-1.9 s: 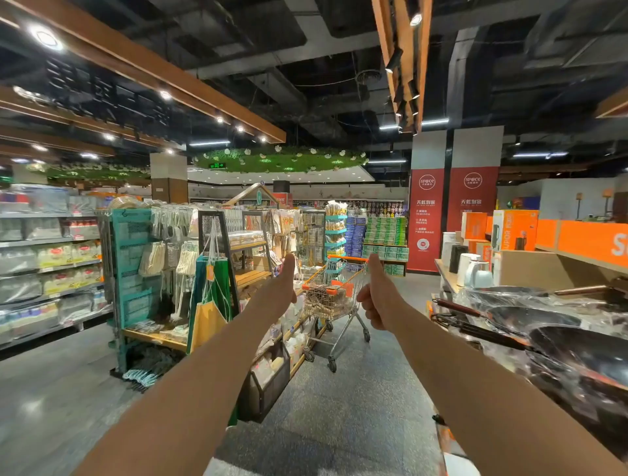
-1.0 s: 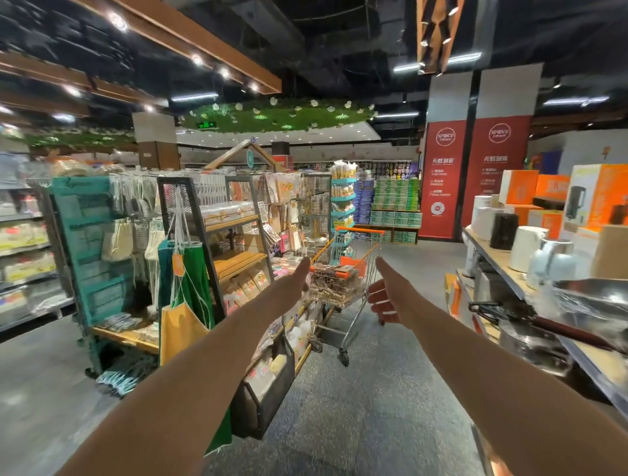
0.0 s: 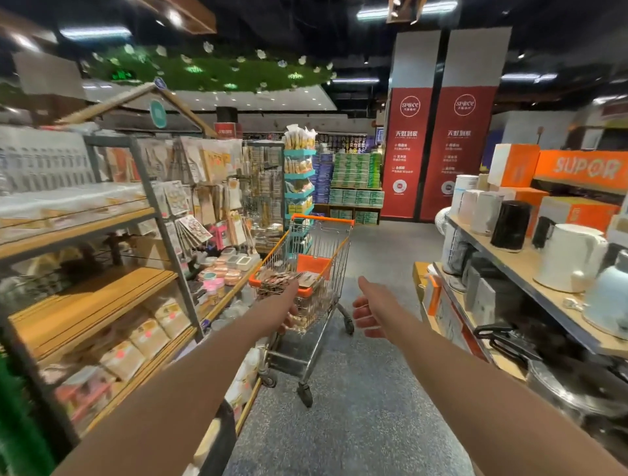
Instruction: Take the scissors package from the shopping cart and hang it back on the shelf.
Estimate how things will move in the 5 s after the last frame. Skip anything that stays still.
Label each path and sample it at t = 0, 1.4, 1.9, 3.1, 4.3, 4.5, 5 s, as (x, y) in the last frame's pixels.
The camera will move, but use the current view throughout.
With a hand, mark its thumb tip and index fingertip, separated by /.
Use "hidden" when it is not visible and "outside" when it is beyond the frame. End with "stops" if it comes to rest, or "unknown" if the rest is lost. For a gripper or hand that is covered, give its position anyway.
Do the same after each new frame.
carded scissors package: hidden hidden hidden (282, 267) (266, 256) stops
left hand: (295, 280)/(298, 318) (270, 226)/(270, 240) (272, 245)/(273, 256) (279, 259)/(279, 267) (264, 257)/(264, 260) stops
right hand: (359, 277)/(352, 309) (299, 225)/(299, 235) (295, 248)/(297, 258) (295, 268)/(296, 270) (291, 261)/(292, 268) (283, 263)/(291, 271) (287, 262)/(289, 264)

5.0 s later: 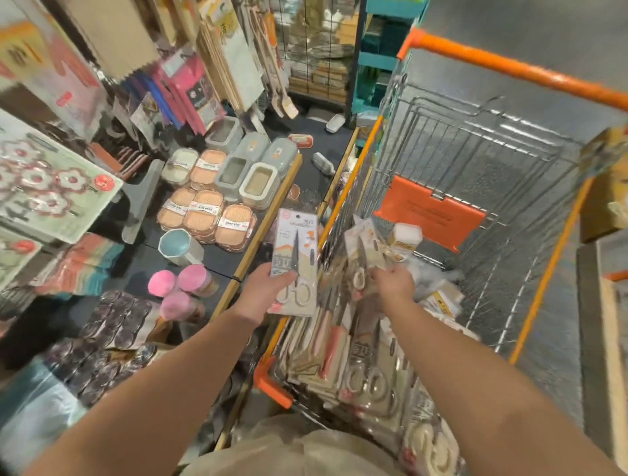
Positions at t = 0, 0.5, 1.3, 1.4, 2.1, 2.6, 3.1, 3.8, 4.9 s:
carded scissors package: (365, 259) (378, 208) hidden hidden hidden hidden hidden hidden hidden
left hand: (294, 273)/(295, 270) (291, 250)/(288, 239) unknown
right hand: (372, 268)/(378, 273) (382, 235)/(381, 237) outside outside outside unknown

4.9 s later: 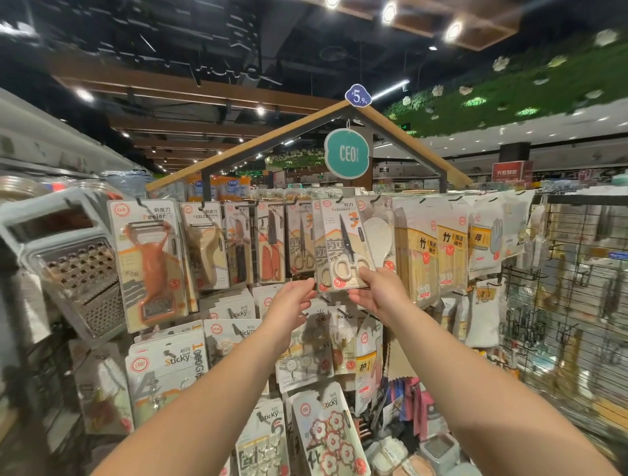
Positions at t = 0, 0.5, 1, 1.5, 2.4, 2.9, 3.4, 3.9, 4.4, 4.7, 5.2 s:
carded scissors package: (344, 244) (328, 244) hidden hidden hidden hidden hidden hidden hidden hidden hidden
left hand: (312, 280)/(313, 284) (328, 309)/(331, 315) outside unknown
right hand: (358, 272)/(360, 273) (362, 325)/(364, 330) outside unknown

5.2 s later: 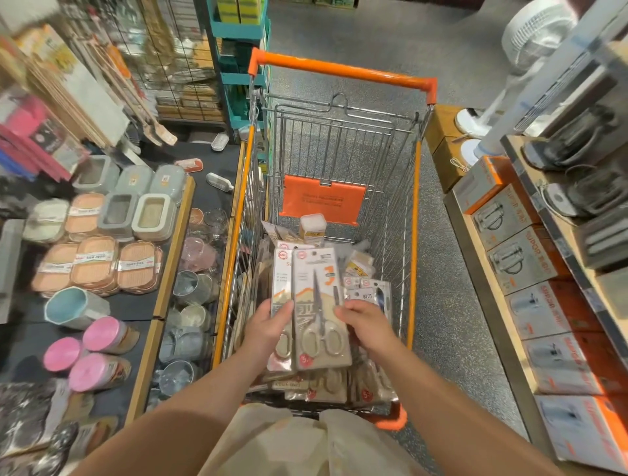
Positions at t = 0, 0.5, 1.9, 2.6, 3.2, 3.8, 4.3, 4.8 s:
carded scissors package: (320, 307) (282, 316) outside hidden hidden hidden hidden hidden
carded scissors package: (368, 339) (372, 344) outside hidden hidden hidden hidden hidden
left hand: (293, 302)/(290, 300) (288, 322)/(276, 309) outside unknown
right hand: (332, 310)/(335, 323) (377, 298)/(374, 310) outside unknown

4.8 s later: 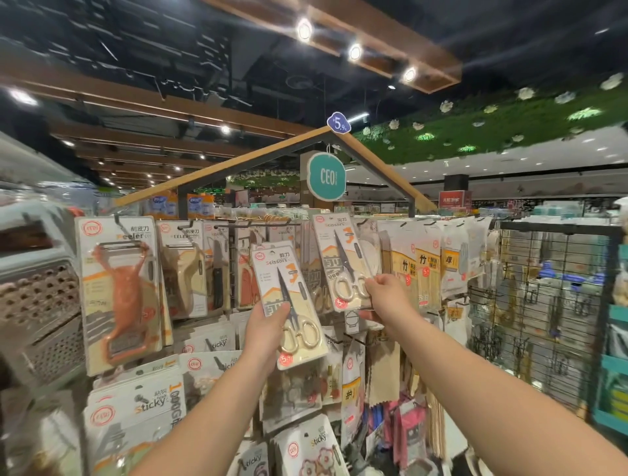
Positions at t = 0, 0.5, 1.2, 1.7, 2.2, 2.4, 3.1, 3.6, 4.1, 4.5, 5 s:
carded scissors package: hidden hidden hidden hidden (288, 302) (283, 303) (286, 302) (332, 286) (345, 266) (340, 266) (329, 271)
carded scissors package: (289, 305) (283, 306) (298, 308) (302, 308) (353, 266) (344, 257) (330, 272) hidden hidden hidden hidden
carded scissors package: (344, 261) (347, 263) (327, 266) (327, 266) hidden hidden hidden hidden hidden hidden hidden
left hand: (286, 304)/(283, 297) (281, 306)/(279, 299) (296, 311)/(291, 301) (303, 310)/(295, 303) (291, 312)/(287, 303) (286, 313)/(284, 306) (290, 314)/(288, 306) (328, 297)/(327, 293) (322, 301)/(313, 291) (306, 300)/(306, 290) (377, 348)/(384, 346)
right hand: (368, 279)/(364, 284) (371, 279)/(365, 286) (342, 305)/(341, 320) (322, 337)/(330, 338) (373, 286)/(372, 292) (365, 273)/(364, 280) (348, 300)/(357, 312) (345, 319)/(342, 321) (360, 291)/(356, 294) (355, 283)/(354, 296) (413, 375)/(414, 383)

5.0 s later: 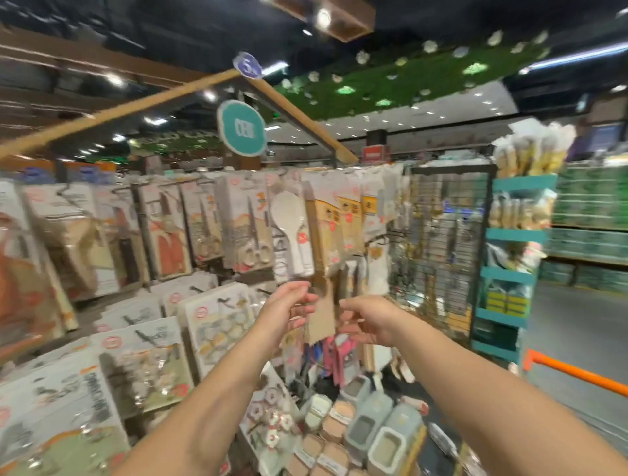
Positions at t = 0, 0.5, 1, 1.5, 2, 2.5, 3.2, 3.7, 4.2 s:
left hand: (304, 288)/(310, 285) outside outside outside outside outside outside outside outside
right hand: (339, 306)/(340, 312) outside outside outside outside outside outside outside outside

